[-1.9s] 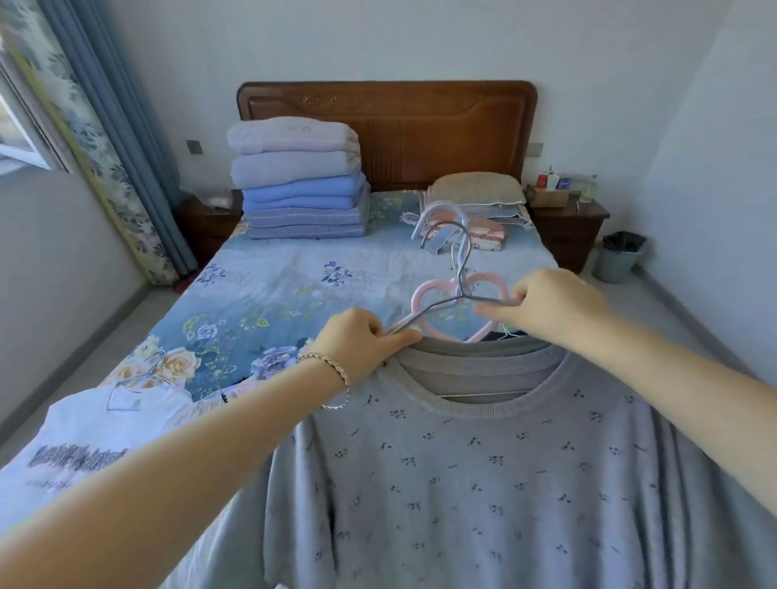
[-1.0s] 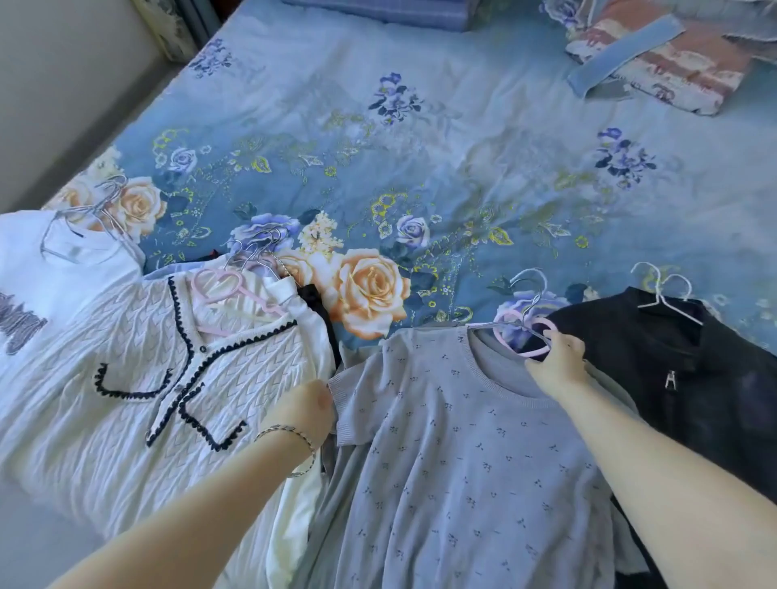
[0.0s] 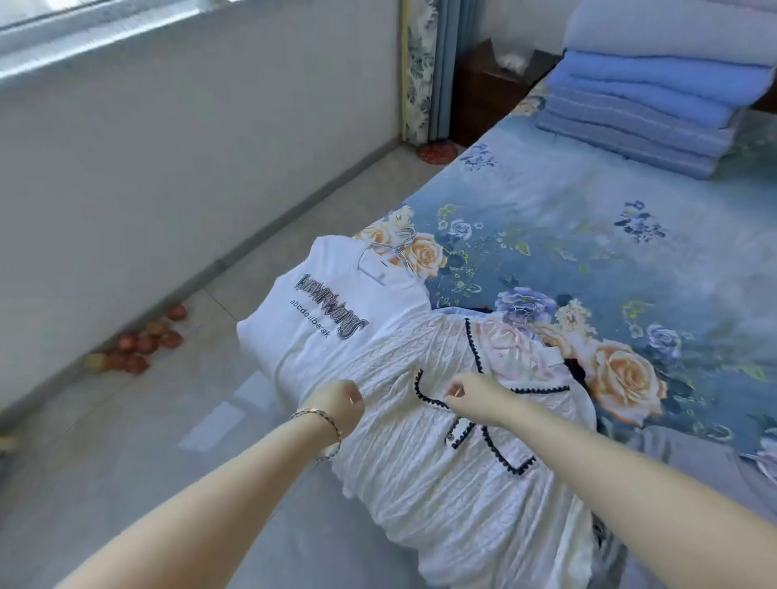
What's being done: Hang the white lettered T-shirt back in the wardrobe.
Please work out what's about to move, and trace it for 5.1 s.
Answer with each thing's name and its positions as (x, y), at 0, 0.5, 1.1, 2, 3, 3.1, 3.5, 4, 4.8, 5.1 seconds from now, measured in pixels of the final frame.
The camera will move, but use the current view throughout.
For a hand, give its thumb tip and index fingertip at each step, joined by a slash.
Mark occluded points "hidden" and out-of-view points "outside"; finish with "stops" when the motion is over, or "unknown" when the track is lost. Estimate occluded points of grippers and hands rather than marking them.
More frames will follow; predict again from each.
white T-shirt with black lettering: (328, 310) (328, 310) (336, 319) (309, 291) outside outside hidden hidden hidden hidden
left hand: (355, 396)/(361, 399) (308, 302)/(314, 308) (321, 289)/(325, 293) (245, 312)/(251, 312) unknown
right hand: (446, 397)/(450, 405) (409, 293)/(409, 290) (415, 292)/(422, 292) (316, 265)/(333, 263) unknown

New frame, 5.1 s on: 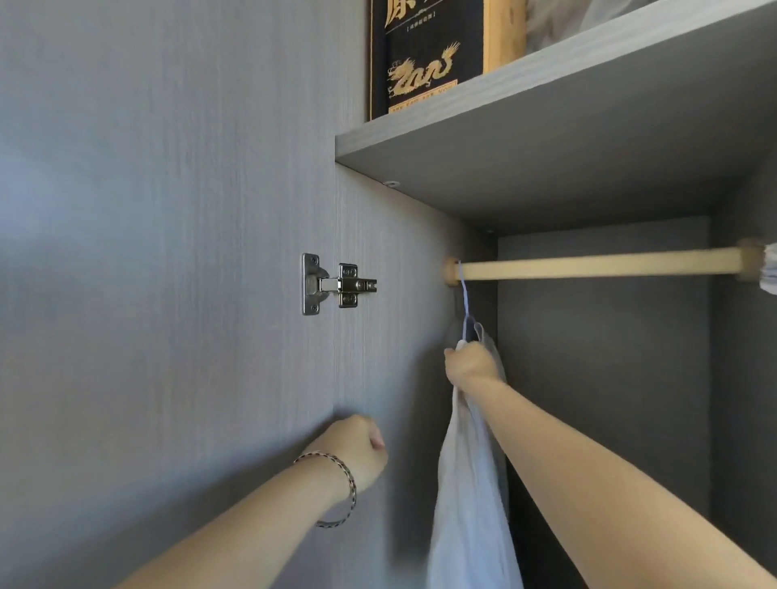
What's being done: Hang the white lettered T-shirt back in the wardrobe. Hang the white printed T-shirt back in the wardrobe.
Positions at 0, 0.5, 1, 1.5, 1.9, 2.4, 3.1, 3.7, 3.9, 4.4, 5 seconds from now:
white T-shirt with black lettering: (467, 498) (441, 506) stops
left hand: (374, 443)/(385, 455) (371, 476)/(377, 493) outside unknown
right hand: (453, 355)/(455, 359) (403, 422)/(415, 422) unknown

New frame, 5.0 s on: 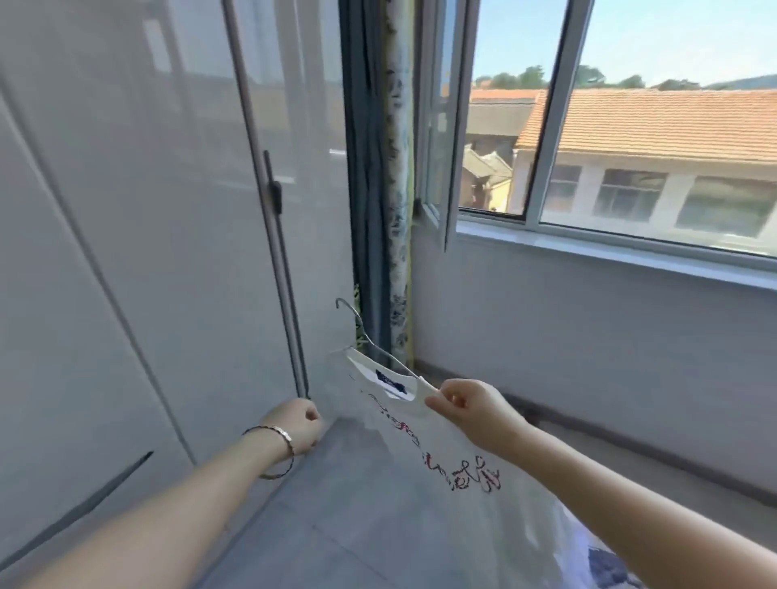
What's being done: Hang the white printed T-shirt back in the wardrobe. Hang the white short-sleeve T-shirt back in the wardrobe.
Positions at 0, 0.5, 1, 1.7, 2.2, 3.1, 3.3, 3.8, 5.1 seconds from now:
white T-shirt with red script: (455, 480) outside hidden hidden hidden hidden hidden hidden hidden
left hand: (314, 426)/(317, 437) outside unknown
right hand: (423, 397)/(450, 416) outside unknown

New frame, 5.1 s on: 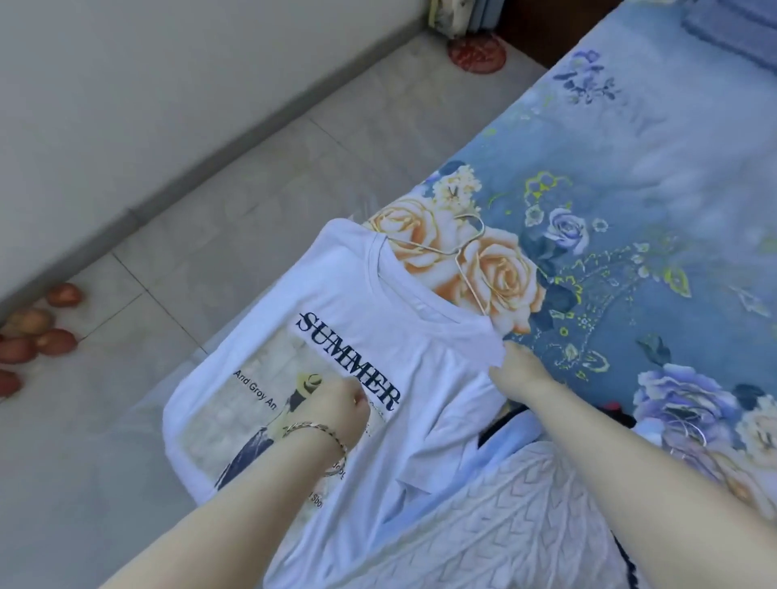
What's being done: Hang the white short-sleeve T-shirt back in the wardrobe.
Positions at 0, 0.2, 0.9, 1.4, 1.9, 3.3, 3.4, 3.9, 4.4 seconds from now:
white SUMMER print T-shirt: (328, 389) (325, 385) outside hidden hidden hidden hidden hidden hidden
left hand: (353, 392)/(359, 407) (349, 398)/(354, 411) (224, 507)/(252, 533) unknown
right hand: (491, 366)/(497, 347) (476, 347)/(485, 338) (542, 439)/(581, 515) unknown

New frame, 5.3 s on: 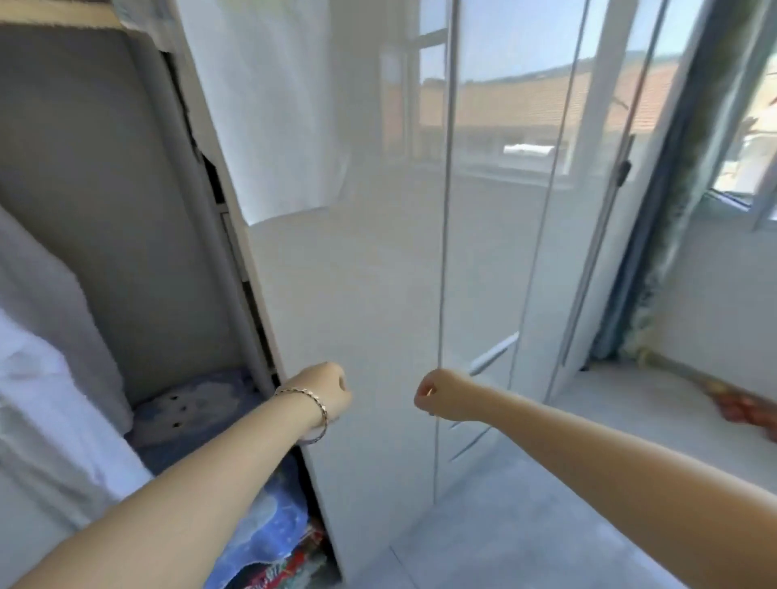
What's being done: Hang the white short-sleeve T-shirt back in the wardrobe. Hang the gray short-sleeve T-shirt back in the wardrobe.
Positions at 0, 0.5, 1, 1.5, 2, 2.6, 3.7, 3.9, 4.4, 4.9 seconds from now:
gray patterned T-shirt on hanger: hidden outside outside outside hidden hidden outside (627, 562) (214, 397) (63, 228)
left hand: (336, 390)/(341, 401) outside outside outside unknown
right hand: (420, 399)/(427, 409) outside outside unknown

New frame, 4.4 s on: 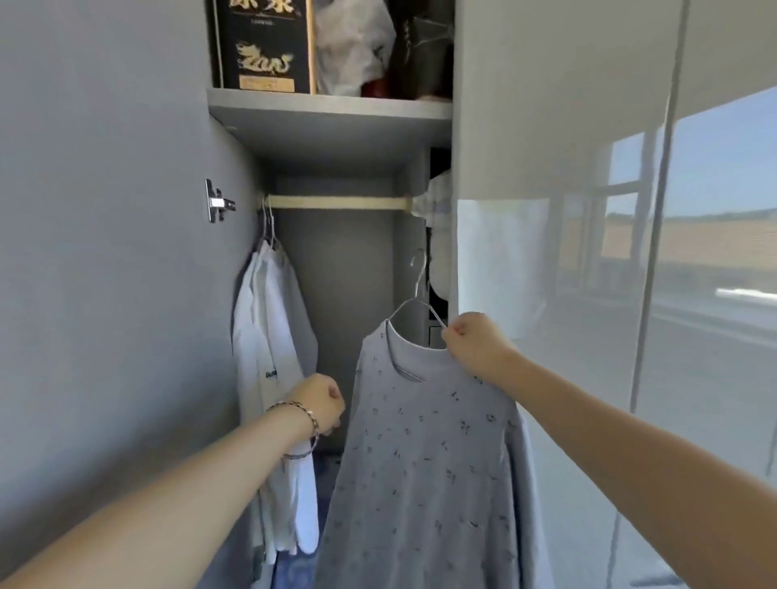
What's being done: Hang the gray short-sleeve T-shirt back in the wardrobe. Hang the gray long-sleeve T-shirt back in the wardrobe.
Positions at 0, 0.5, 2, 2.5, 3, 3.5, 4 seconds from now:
gray patterned T-shirt on hanger: (431, 468) (353, 330) (322, 383) stops
left hand: (335, 398)/(342, 412) (278, 305)/(285, 312) (479, 493)/(477, 505) unknown
right hand: (453, 333)/(461, 351) (337, 236)/(339, 245) (566, 567)/(560, 576) unknown

